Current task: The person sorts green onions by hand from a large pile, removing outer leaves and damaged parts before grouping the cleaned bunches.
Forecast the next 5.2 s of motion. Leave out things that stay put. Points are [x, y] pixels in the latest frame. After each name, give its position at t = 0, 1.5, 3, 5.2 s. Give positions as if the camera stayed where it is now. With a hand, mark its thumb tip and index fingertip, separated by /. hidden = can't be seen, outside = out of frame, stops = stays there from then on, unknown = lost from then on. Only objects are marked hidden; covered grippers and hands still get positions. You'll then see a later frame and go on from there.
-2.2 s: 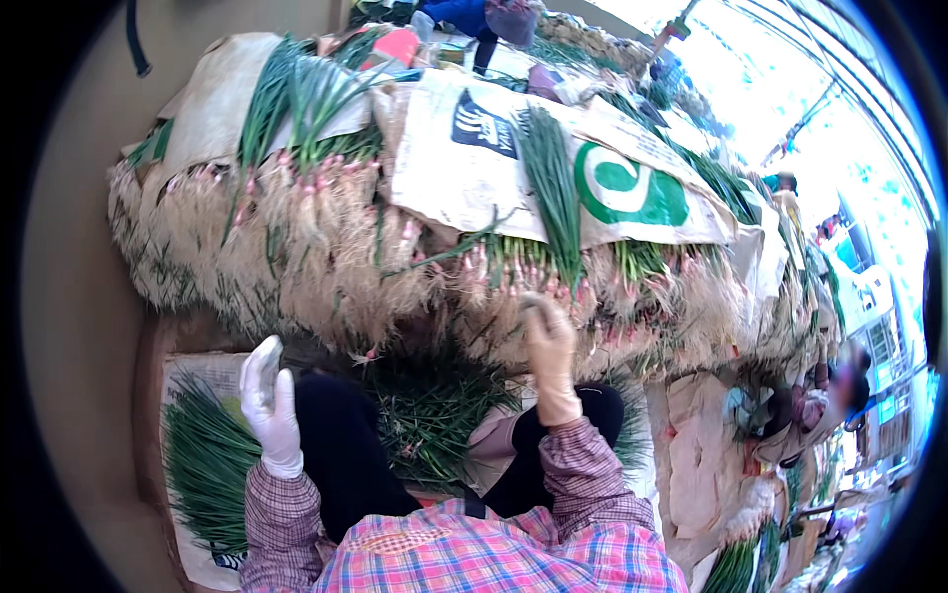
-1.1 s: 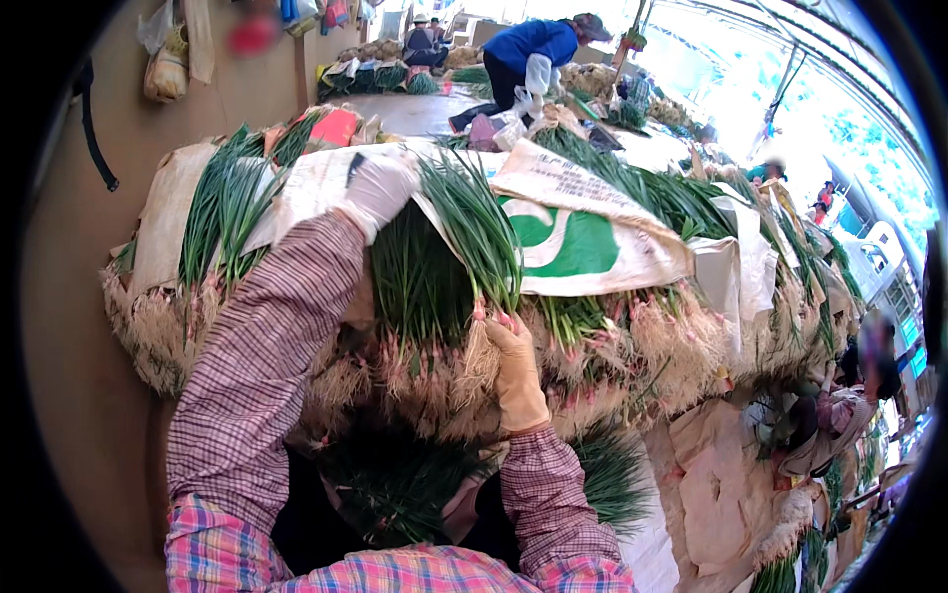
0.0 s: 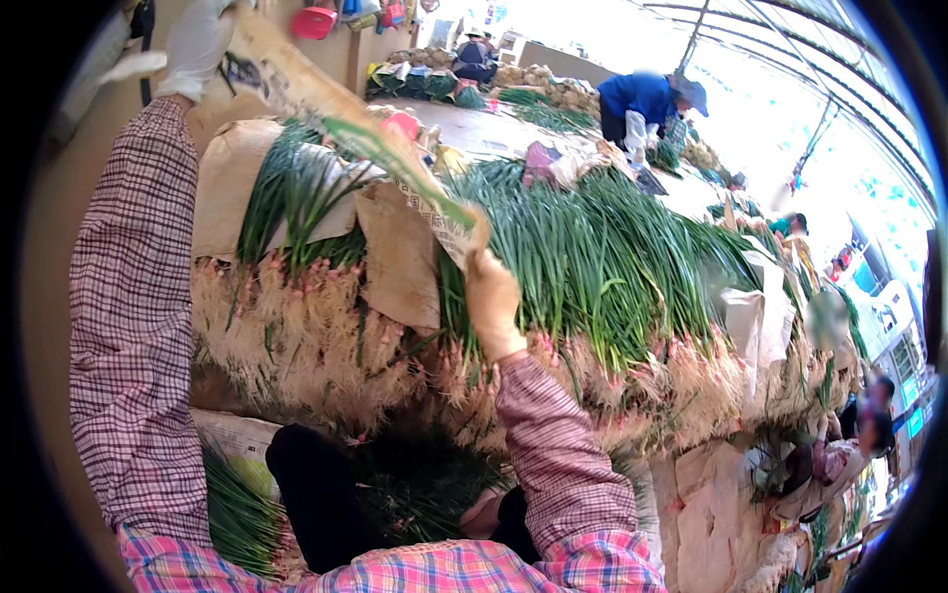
white sack with green logo: [363, 136] [616, 592] hidden [618, 553]
left hand: [220, 9]/outside [444, 520]/[447, 514] [486, 459]/[495, 445] [513, 398]/[527, 397]
right hand: [468, 259]/[481, 245] outside [624, 321]/[624, 327] [589, 426]/[584, 417]

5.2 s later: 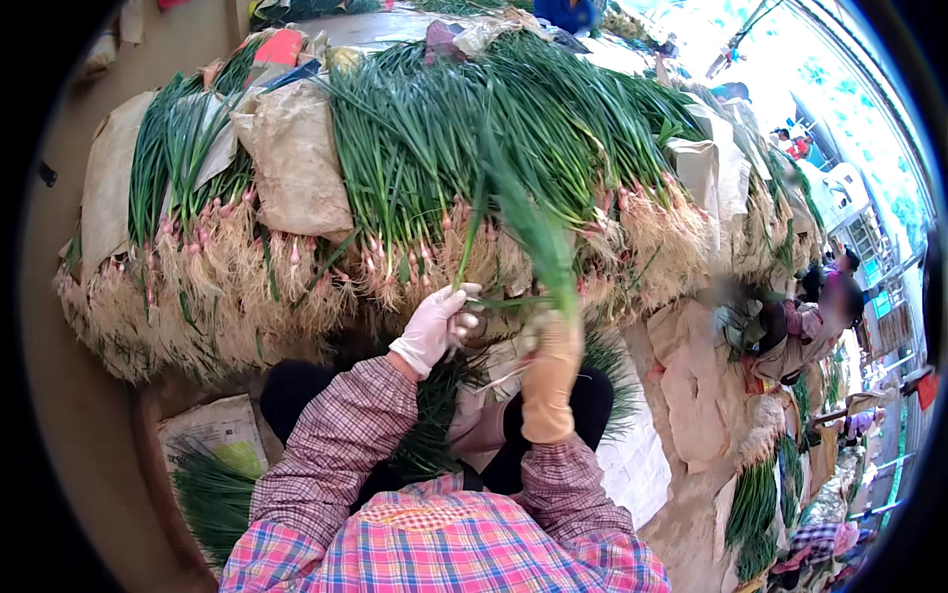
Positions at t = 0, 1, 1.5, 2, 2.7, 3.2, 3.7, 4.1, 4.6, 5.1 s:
bunch of cleaned green onions: [468, 249] [478, 267] [465, 242] [343, 218] [381, 223] [395, 240] [392, 238] [403, 235] [369, 227] [387, 237]
left hand: [458, 289]/[473, 285] [418, 332]/[422, 324] [435, 339]/[446, 348] [391, 291]/[403, 286] [392, 293]/[407, 292] [419, 309]/[415, 306] [413, 313]/[412, 307] [414, 328]/[399, 296] [390, 305]/[390, 284] [408, 302]/[408, 299]
right hand: [550, 306]/[542, 298] [460, 309]/[459, 311] [460, 307]/[447, 309] [448, 228]/[461, 233] [473, 207]/[487, 211] [421, 287]/[422, 287] [432, 285]/[442, 280] [407, 266]/[417, 260] [447, 284]/[447, 287] [422, 298]/[427, 298]

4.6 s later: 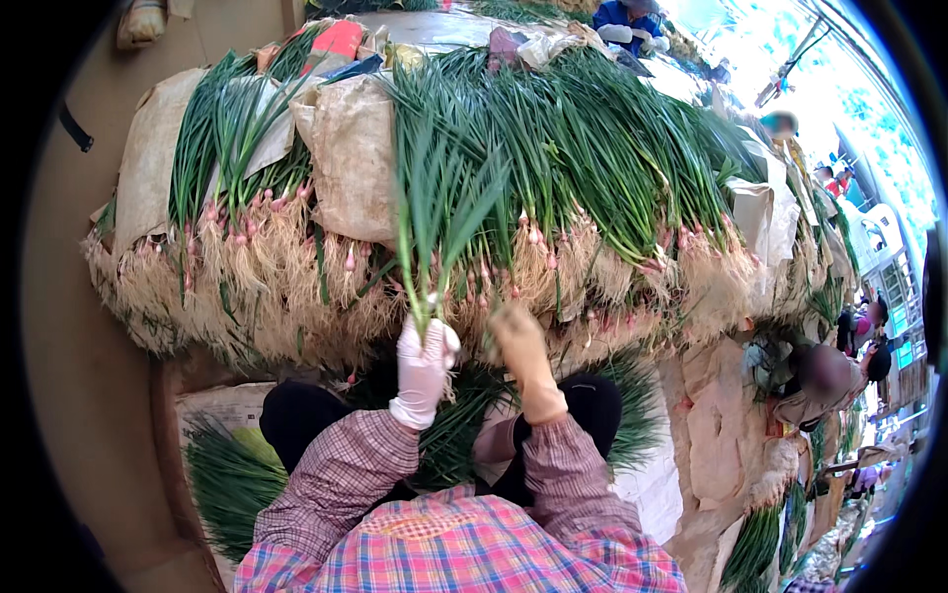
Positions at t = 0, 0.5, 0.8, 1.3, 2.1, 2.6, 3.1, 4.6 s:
bunch of cleaned green onions: [431, 237] [448, 249] [449, 249] [452, 253] [417, 238] [453, 245] [425, 233] [424, 242]
left hand: [445, 320]/[446, 297] [463, 318]/[463, 314] [460, 322]/[459, 319] [460, 321]/[474, 323] [456, 308]/[459, 300] [476, 319]/[473, 316] [471, 307]/[476, 285] [462, 317]/[472, 300]
right hand: [503, 303]/[503, 305] [478, 315]/[481, 315] [478, 294]/[475, 302] [482, 291]/[471, 282] [519, 230]/[524, 237] [491, 279]/[480, 280] [553, 203]/[561, 201] [506, 276]/[518, 271]

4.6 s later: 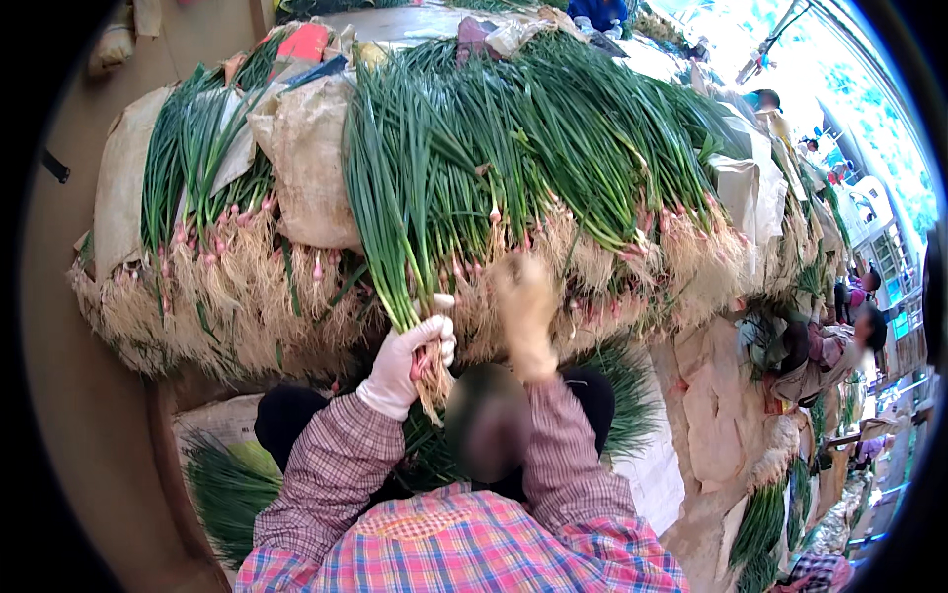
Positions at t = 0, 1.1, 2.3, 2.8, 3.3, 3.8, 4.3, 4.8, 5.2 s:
bunch of cleaned green onions: [397, 245] [422, 262] [376, 251] [393, 259] [385, 270] [413, 266] [375, 273] [371, 264] [404, 269]
left hand: [440, 319]/[450, 301] [464, 346]/[462, 336] [433, 321]/[435, 310] [449, 326]/[442, 319] [434, 338]/[432, 322] [451, 339]/[454, 332] [417, 355]/[428, 312] [434, 324]/[438, 321] [452, 341]/[457, 327]
right hand: [486, 273]/[499, 266] [495, 286]/[494, 293] [486, 249]/[493, 250] [459, 276]/[463, 290] [450, 349]/[450, 352] [456, 268]/[453, 267] [505, 262]/[496, 269] [453, 313]/[461, 313] [467, 278]/[459, 281]

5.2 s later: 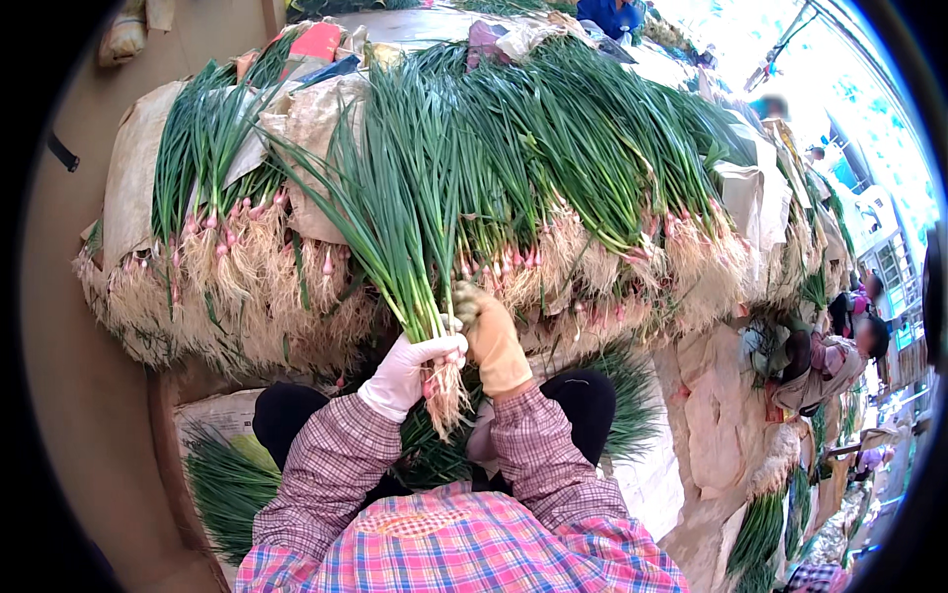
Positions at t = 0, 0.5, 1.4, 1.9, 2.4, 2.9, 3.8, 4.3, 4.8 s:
bunch of cleaned green onions: [407, 267] [369, 264] [387, 270] [408, 278] [392, 271] [391, 284] [326, 273] [247, 263] [307, 250]
left hand: [455, 337]/[459, 324] [443, 328]/[444, 313] [440, 328]/[445, 322] [444, 344]/[449, 336] [438, 334]/[446, 324] [436, 355]/[438, 346] [363, 338]/[374, 291] [305, 313]/[307, 248] [377, 302]/[380, 273]
right hand: [469, 276]/[461, 280] [512, 227]/[522, 226] [485, 284]/[487, 290] [461, 291]/[455, 295] [465, 305]/[462, 307] [461, 303]/[456, 301] [483, 243]/[488, 244] [528, 231]/[529, 228] [493, 247]/[498, 240]

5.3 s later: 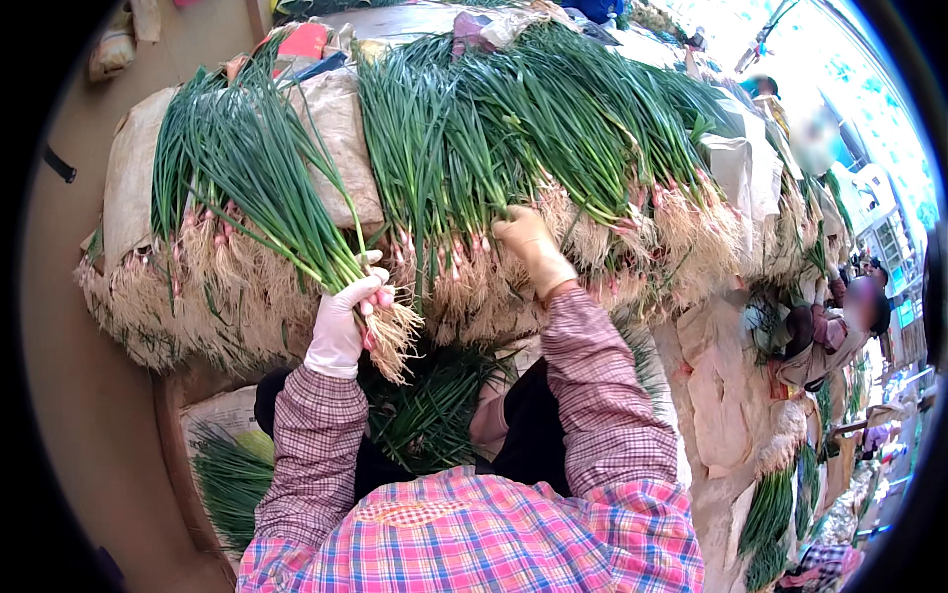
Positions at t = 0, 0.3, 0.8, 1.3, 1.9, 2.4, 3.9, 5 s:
bunch of cleaned green onions: [307, 230] [296, 226] [290, 231] [288, 239] [301, 231] [298, 244] [320, 268] [321, 260]
handful of thin green onions: [489, 175] [563, 189] [634, 402] [607, 426] [588, 403] hidden hidden hidden
left hand: [374, 280]/[375, 257] [374, 276]/[372, 256] [350, 277]/[351, 257] [335, 283]/[334, 265] [349, 278]/[348, 257] [354, 289]/[358, 268] [387, 313]/[388, 313] [386, 311]/[390, 301]
right hand: [503, 222]/[502, 217] [596, 233]/[597, 232] [606, 413]/[604, 413] [559, 426]/[562, 427] [552, 414]/[563, 419] [629, 399]/[650, 392] [385, 273]/[389, 275] [434, 253]/[432, 256]

